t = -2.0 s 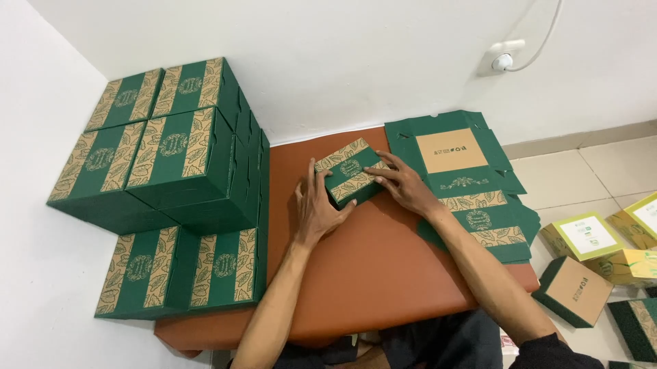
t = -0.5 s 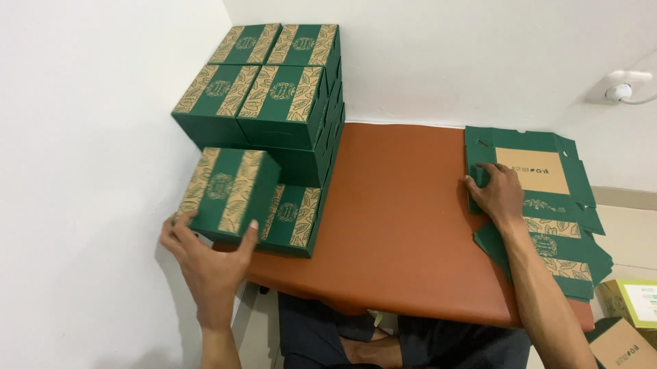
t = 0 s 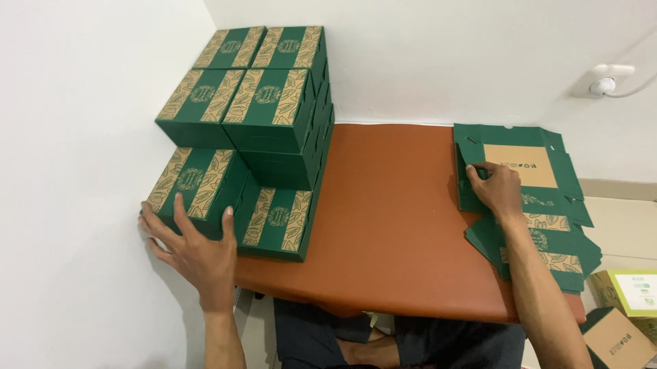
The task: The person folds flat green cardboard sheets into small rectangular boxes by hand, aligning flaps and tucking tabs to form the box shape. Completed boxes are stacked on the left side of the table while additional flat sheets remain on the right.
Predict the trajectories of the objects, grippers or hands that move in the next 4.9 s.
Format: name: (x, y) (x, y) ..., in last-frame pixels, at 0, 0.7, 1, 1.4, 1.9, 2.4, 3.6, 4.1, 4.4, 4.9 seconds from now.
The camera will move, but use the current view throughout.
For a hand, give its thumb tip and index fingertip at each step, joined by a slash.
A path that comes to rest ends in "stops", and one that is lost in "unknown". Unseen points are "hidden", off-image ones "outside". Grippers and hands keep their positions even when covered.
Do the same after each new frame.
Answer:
green die-cut cardboard sheet with brown inside: (526, 199) (525, 194) (529, 198) (535, 182) (515, 191) (525, 147) (582, 160) (616, 124) (460, 131) (407, 154)
left hand: (231, 208)/(179, 196) (419, 195)/(421, 169) (415, 181)/(411, 168) (413, 181)/(411, 166) (413, 181)/(411, 166) (413, 182)/(410, 168) (412, 183)/(410, 167) (408, 163)/(408, 146) (395, 164)/(389, 128) (380, 168)/(364, 147)
right hand: (469, 168)/(473, 167) (466, 175)/(468, 161) (477, 172)/(483, 158) (490, 155)/(494, 136) (466, 174)/(461, 151) (533, 159)/(533, 152) (577, 166)/(567, 173) (656, 145)/(616, 133) (522, 130)/(507, 148) (438, 133)/(448, 130)

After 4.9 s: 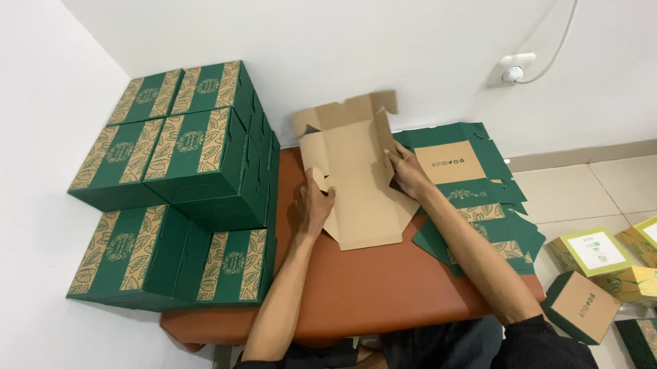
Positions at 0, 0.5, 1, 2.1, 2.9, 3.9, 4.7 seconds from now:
left hand: (331, 188)/(312, 170) (324, 188)/(306, 165) (327, 187)/(303, 162) (345, 191)/(342, 191) (354, 194)/(342, 192) (359, 242)/(343, 204) (340, 233)/(341, 198)
right hand: (377, 144)/(388, 138) (384, 183)/(387, 152) (384, 190)/(383, 178) (374, 220)/(374, 203) (372, 227)/(364, 198) (369, 248)/(368, 217) (368, 238)/(361, 215)

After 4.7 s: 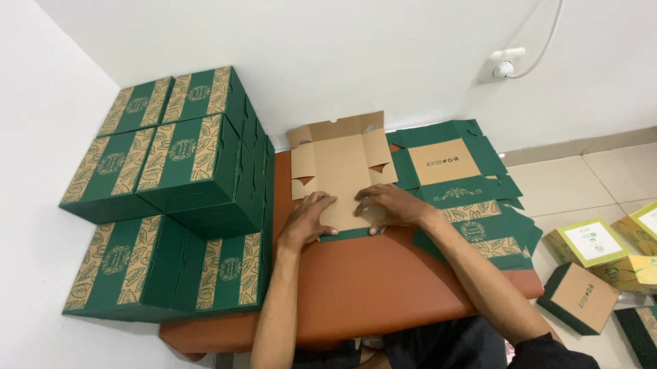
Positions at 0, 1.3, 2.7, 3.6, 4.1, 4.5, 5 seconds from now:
green die-cut cardboard sheet with brown inside: (342, 178) (343, 176) (351, 167) (348, 185) (349, 192) (348, 190) (341, 197)
left hand: (337, 235)/(337, 200) (334, 195)/(327, 172) (338, 185)/(291, 155) (316, 191)/(309, 188) (311, 207)/(321, 203) (361, 201)/(330, 194) (365, 214)/(323, 187)
right hand: (365, 238)/(358, 216) (369, 193)/(356, 180) (381, 178)/(381, 166) (381, 191)/(386, 186) (375, 230)/(367, 197) (366, 212)/(360, 196) (368, 202)/(361, 193)

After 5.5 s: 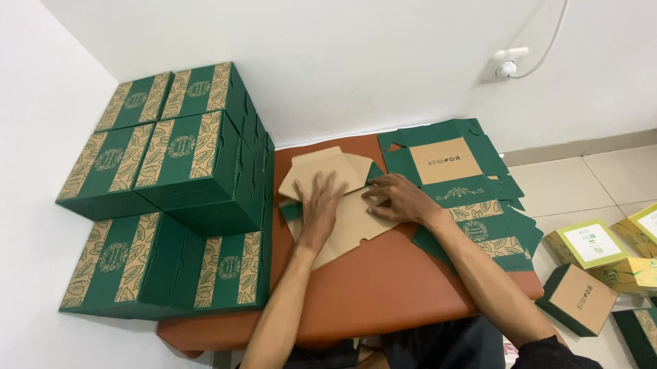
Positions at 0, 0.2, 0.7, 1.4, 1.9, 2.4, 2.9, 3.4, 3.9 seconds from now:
green die-cut cardboard sheet with brown inside: (337, 199) (339, 187) (341, 183) (341, 186) (344, 187) (346, 188) (346, 187) (350, 184) (347, 181)
left hand: (334, 202)/(346, 184) (322, 195)/(328, 172) (359, 220)/(345, 195) (369, 238)/(345, 199) (323, 195)/(320, 176) (328, 187)/(314, 173) (311, 178)/(301, 170) (367, 213)/(359, 191) (363, 203)/(355, 185)
right hand: (368, 209)/(362, 195) (365, 208)/(366, 190) (383, 185)/(381, 169) (367, 172)/(370, 163) (361, 198)/(359, 185) (362, 200)/(358, 186) (360, 201)/(355, 187) (366, 197)/(364, 196) (374, 187)/(380, 196)

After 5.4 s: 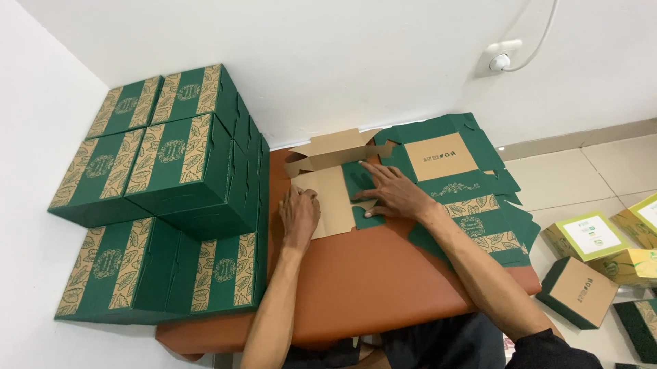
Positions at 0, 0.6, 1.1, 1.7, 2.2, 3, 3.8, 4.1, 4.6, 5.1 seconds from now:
green die-cut cardboard sheet with brown inside: (337, 182) (338, 182) (337, 181) (339, 176) (338, 173) (342, 183) (348, 156) (385, 146) (378, 161) (376, 155)
left hand: (317, 198)/(315, 195) (314, 176)/(327, 177) (354, 243)/(357, 200) (296, 175)/(301, 185) (317, 195)/(284, 182) (367, 221)/(356, 201) (353, 224)/(354, 218) (335, 205)/(350, 199) (321, 200)/(334, 194) (323, 200)/(335, 193)
right hand: (364, 217)/(353, 198) (365, 218)/(364, 182) (370, 211)/(390, 190) (372, 216)/(371, 190) (370, 182)/(377, 170) (378, 169)/(380, 153) (390, 155)/(384, 145) (411, 147)/(403, 141) (385, 189)/(392, 172) (371, 180)/(370, 179)

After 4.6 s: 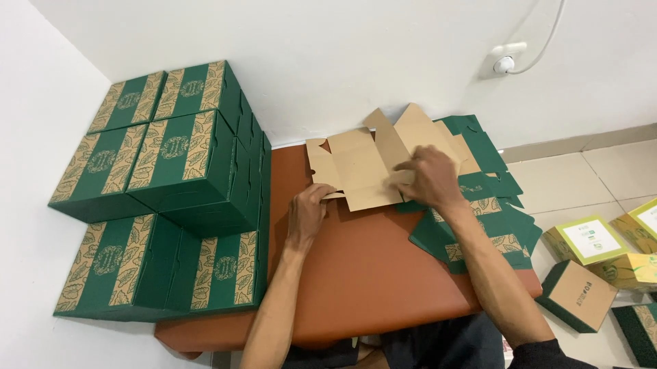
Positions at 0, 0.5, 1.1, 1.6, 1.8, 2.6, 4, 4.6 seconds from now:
green die-cut cardboard sheet with brown inside: (380, 162) (379, 156) (375, 159) (375, 159) (377, 158) (375, 160) (370, 159) (362, 160)
left hand: (322, 200)/(335, 195) (324, 200)/(336, 193) (344, 197)/(348, 185) (340, 188)/(340, 178) (344, 193)/(353, 181) (340, 190)/(346, 185) (344, 194)/(350, 188) (347, 192)/(348, 188)
right hand: (387, 190)/(394, 173) (373, 181)/(371, 180) (361, 189)/(358, 191) (365, 183)/(361, 184) (362, 188)/(361, 188) (400, 210)/(389, 176) (365, 185)/(366, 180) (355, 185)/(356, 176)

